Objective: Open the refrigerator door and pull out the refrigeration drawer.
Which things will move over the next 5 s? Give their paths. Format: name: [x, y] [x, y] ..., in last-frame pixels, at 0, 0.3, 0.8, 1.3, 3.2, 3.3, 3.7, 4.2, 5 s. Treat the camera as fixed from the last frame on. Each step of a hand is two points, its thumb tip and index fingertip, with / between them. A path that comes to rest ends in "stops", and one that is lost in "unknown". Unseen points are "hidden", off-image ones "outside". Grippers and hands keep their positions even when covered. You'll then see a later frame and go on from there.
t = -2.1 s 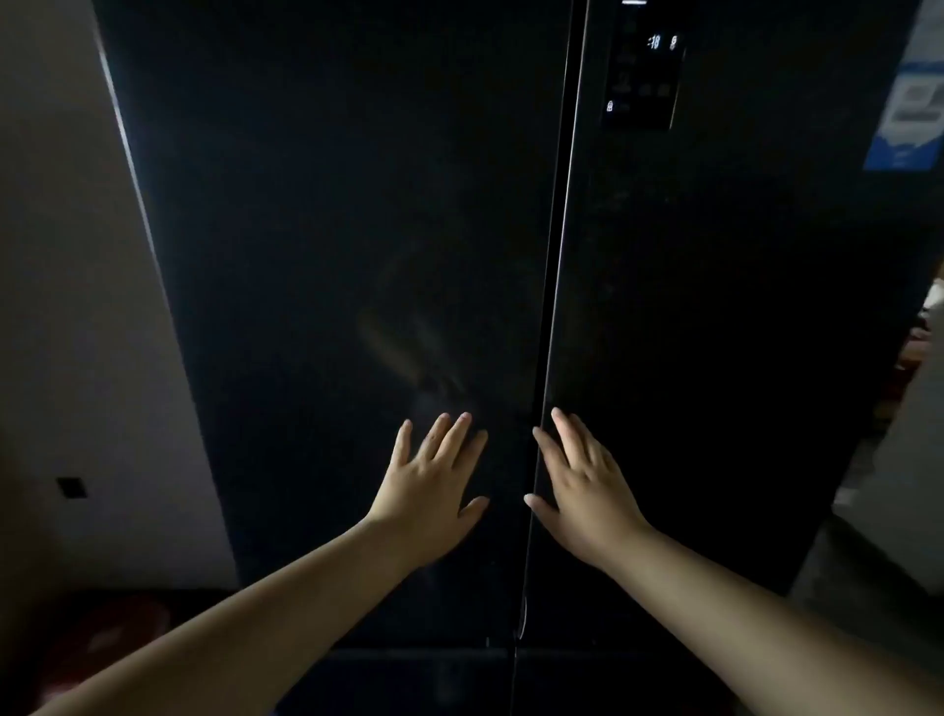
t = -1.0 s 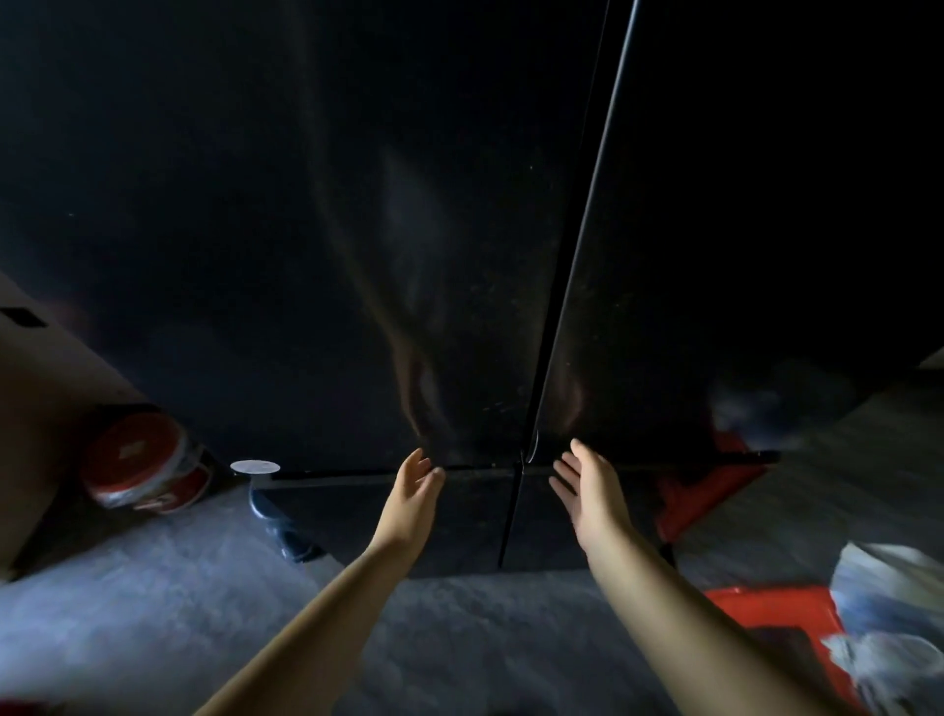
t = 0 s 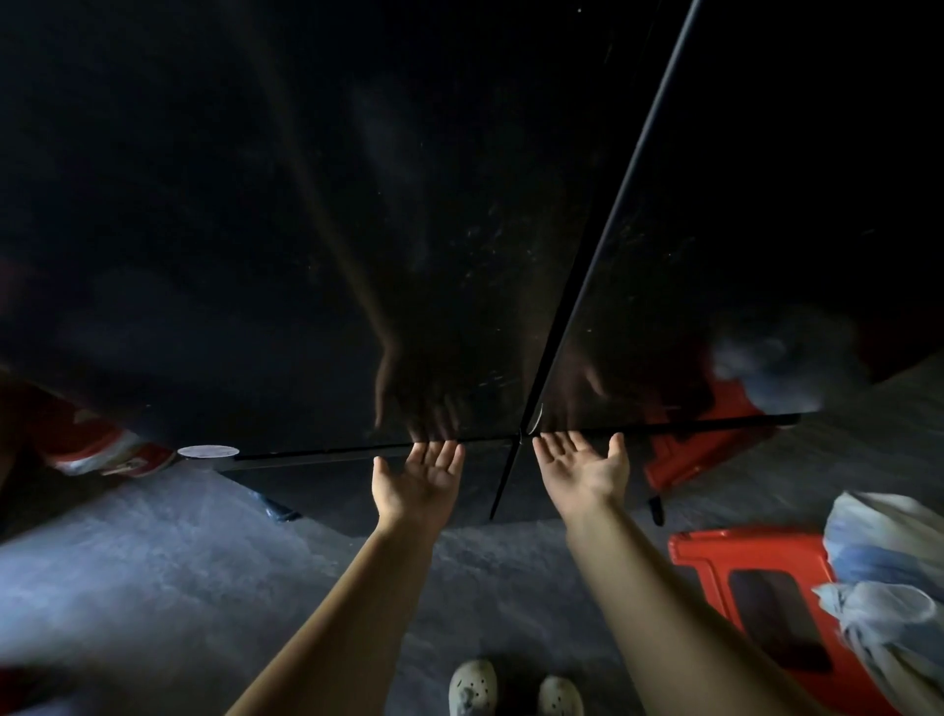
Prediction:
black left refrigerator door: [302, 207] [303, 229] [286, 228] [297, 225] [295, 223] [289, 229] [300, 291] [249, 371] outside
black right refrigerator door with display: [767, 207] [759, 233] [781, 211] [771, 219] [921, 260] [932, 273] outside [941, 381] [941, 381]
left hand: [388, 450]/[435, 439] [391, 455]/[442, 437] [394, 461]/[436, 450] [397, 448]/[442, 441] [376, 525]/[429, 508] [375, 538]/[425, 520] [393, 663]/[401, 635] outside outside
right hand: [609, 429]/[561, 431] [616, 434]/[562, 434] [616, 438]/[565, 439] [611, 435]/[566, 432] [659, 515]/[605, 499] [657, 532]/[617, 513] [699, 603]/[662, 575] [598, 708]/[570, 667] outside

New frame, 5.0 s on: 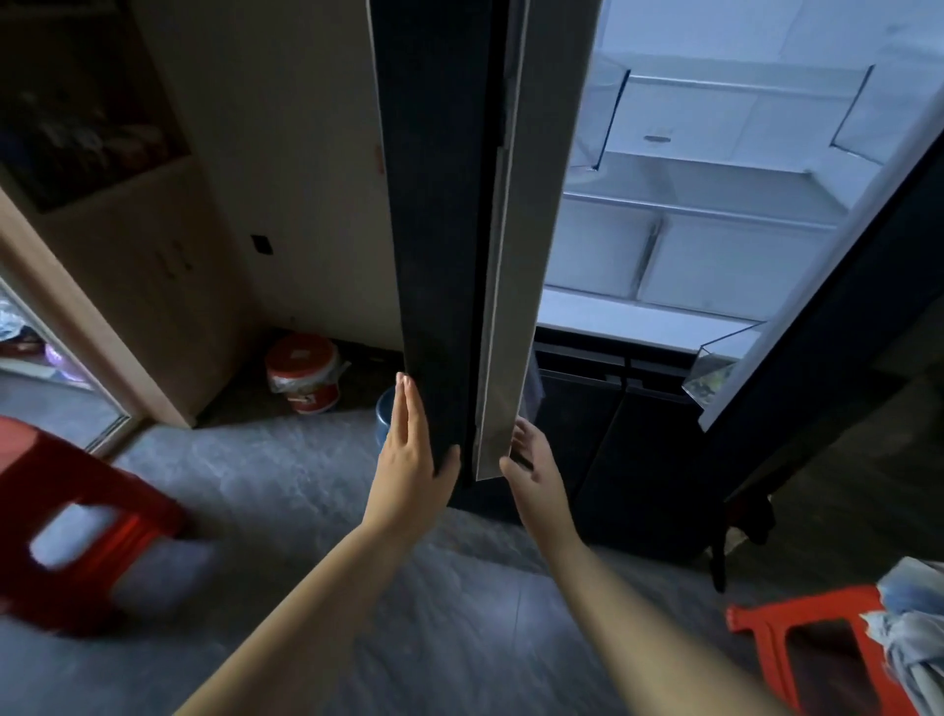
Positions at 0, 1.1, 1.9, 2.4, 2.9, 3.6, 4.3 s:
black left refrigerator door: [472, 192] [361, 146] [325, 158] stops
black right refrigerator door with display: [848, 310] [848, 310] [848, 310] [848, 310] outside outside outside
left hand: [456, 443]/[405, 375] [302, 422]/[293, 365] [390, 385]/[387, 328] [665, 366]/[669, 303] [685, 358]/[694, 305] [703, 413]/[744, 372] [798, 489]/[866, 449]
right hand: [498, 461]/[506, 420] [358, 389]/[330, 343] [461, 370]/[464, 318] [717, 367]/[708, 314] [759, 387]/[740, 340] [854, 471]/[820, 425] [892, 535]/[913, 479]

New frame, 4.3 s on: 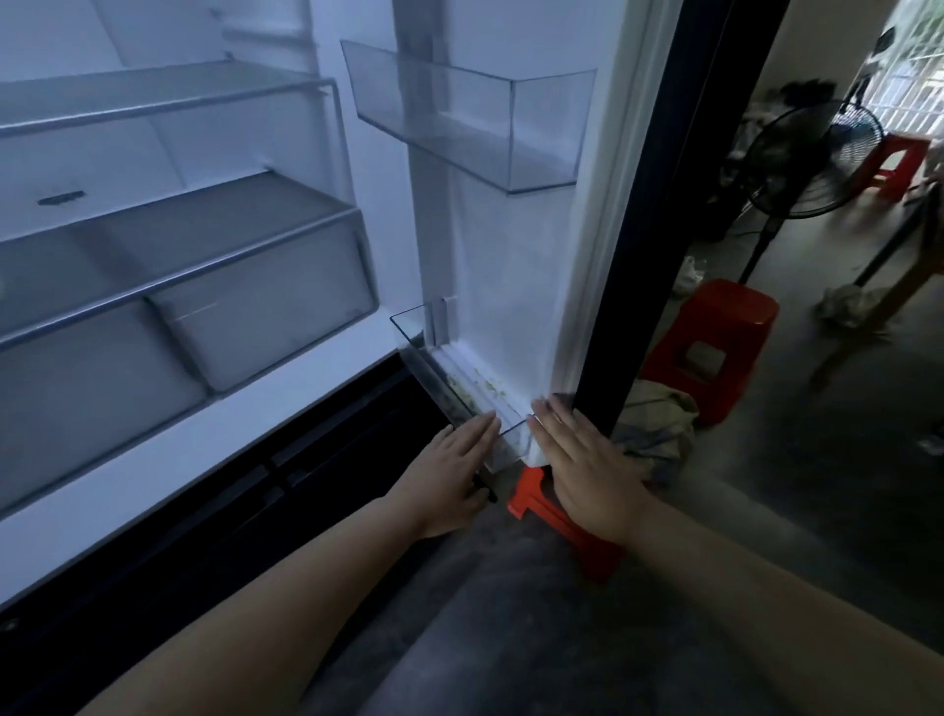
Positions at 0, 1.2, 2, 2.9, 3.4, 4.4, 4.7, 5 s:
black right refrigerator door with display: [553, 185] [564, 149] [568, 171] [462, 309] stops
translucent refrigerator drawer: [89, 396] [89, 396] [89, 396] [89, 396] [89, 396] [20, 391] [17, 389] [6, 401]
translucent refrigerator drawer with dark specks: [265, 303] [265, 303] [265, 303] [265, 303] [265, 303] [301, 288] stops
left hand: [489, 485]/[496, 412] [602, 374]/[606, 327] [599, 376]/[599, 328] [203, 380]/[149, 346] [151, 358]/[90, 319] [48, 368]/[94, 347] [57, 372]/[94, 345] [67, 384]/[99, 355]
right hand: [556, 464]/[534, 414] [643, 361]/[631, 312] [633, 384]/[630, 326] [286, 355]/[279, 307] [257, 335]/[219, 289] [249, 282]/[235, 285] [254, 288]/[237, 286] [258, 294]/[245, 293]

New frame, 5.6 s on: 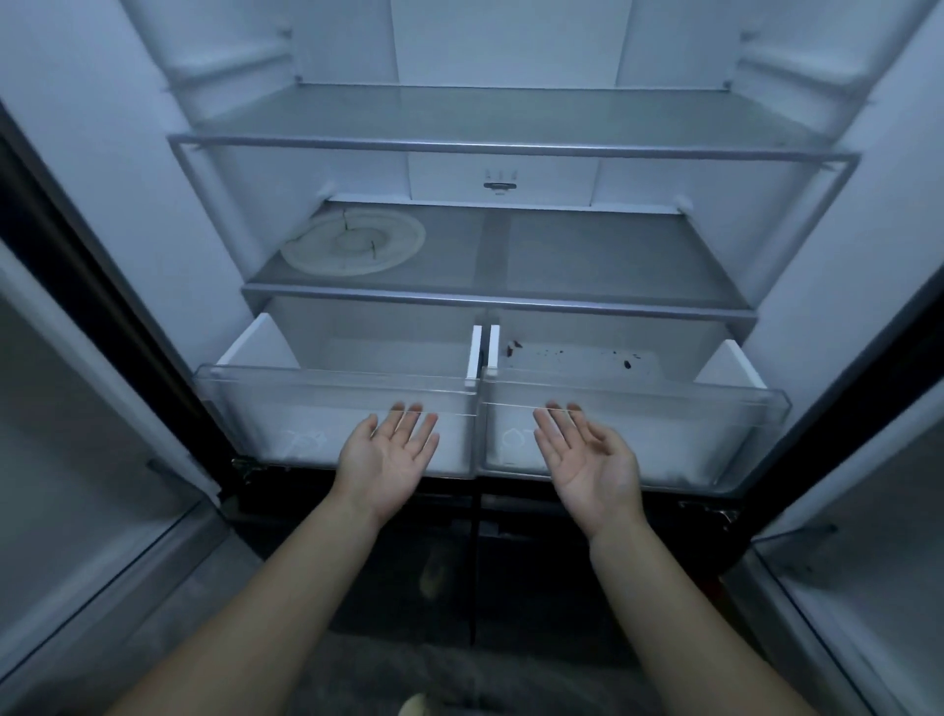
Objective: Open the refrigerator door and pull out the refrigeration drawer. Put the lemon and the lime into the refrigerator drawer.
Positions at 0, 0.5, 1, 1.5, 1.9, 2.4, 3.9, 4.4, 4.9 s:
translucent refrigerator drawer with dark specks: [627, 413] [629, 435] [612, 449] stops
left hand: [384, 416]/[414, 403] [386, 449]/[404, 425] [386, 450]/[401, 424] [361, 465]/[363, 430] [272, 560]/[258, 480] outside unknown
right hand: [576, 421]/[561, 402] [569, 463]/[565, 439] [563, 470]/[565, 438] [527, 464]/[517, 442] [389, 533]/[396, 453] [159, 686]/[167, 560] unknown

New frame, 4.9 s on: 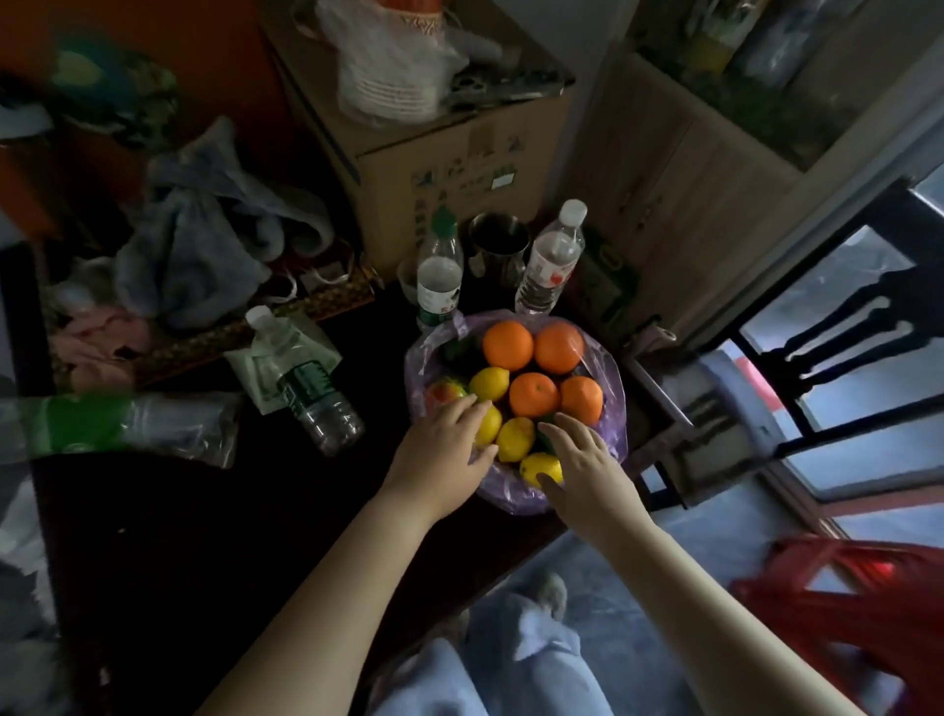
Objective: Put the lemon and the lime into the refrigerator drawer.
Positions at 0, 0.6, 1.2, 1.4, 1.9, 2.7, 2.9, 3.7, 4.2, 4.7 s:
yellow lemon: [484, 422] [488, 419] [487, 418] [500, 410] [623, 383] hidden hidden hidden hidden hidden
dark green lime: [547, 437] [547, 434] [549, 428] [561, 420] [710, 426] hidden hidden hidden hidden hidden
left hand: [498, 440]/[488, 393] [493, 438]/[498, 402] [479, 432]/[492, 390] [498, 427]/[508, 381] [630, 412]/[647, 345] unknown
right hand: [537, 476]/[541, 420] [551, 455]/[548, 404] [549, 445]/[548, 399] [556, 439]/[560, 391] [693, 447]/[735, 394] unknown

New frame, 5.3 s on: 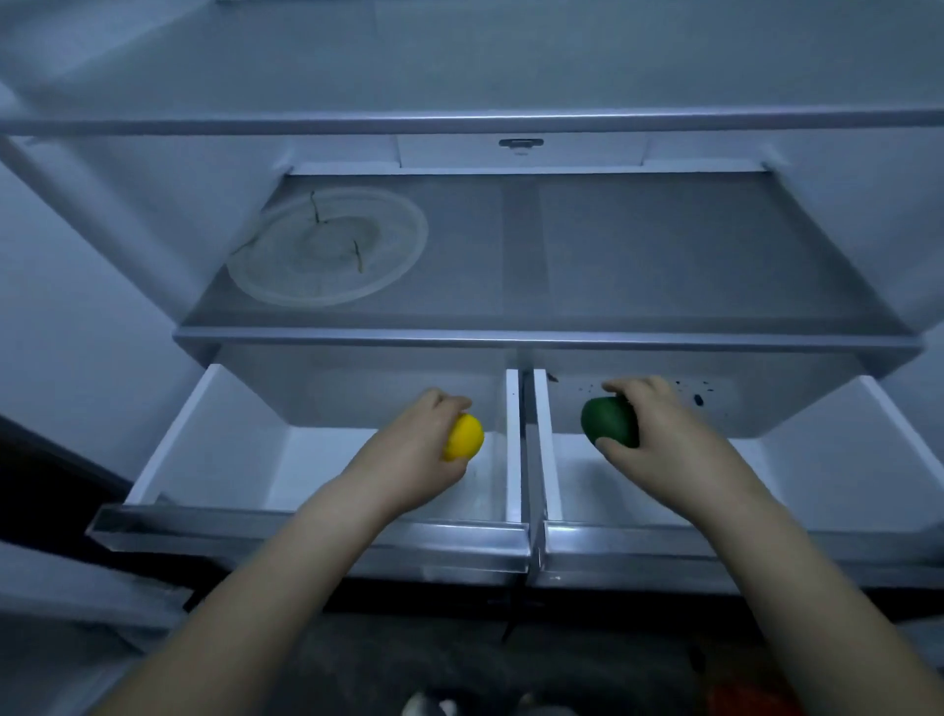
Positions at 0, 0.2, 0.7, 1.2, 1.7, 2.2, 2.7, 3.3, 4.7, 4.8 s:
yellow lemon: [460, 435] [469, 445] [467, 458] [471, 497] [471, 497] [471, 497] hidden hidden hidden hidden
dark green lime: [609, 422] [596, 433] [583, 452] [604, 450] [604, 450] hidden hidden hidden hidden hidden
left hand: [468, 447]/[472, 390] [471, 459]/[484, 417] [463, 477]/[480, 436] [471, 411]/[460, 375] [295, 524]/[250, 449] unknown
right hand: [599, 429]/[601, 374] [590, 438]/[579, 403] [587, 470]/[563, 432] [561, 396]/[565, 403] [324, 493]/[299, 415] unknown

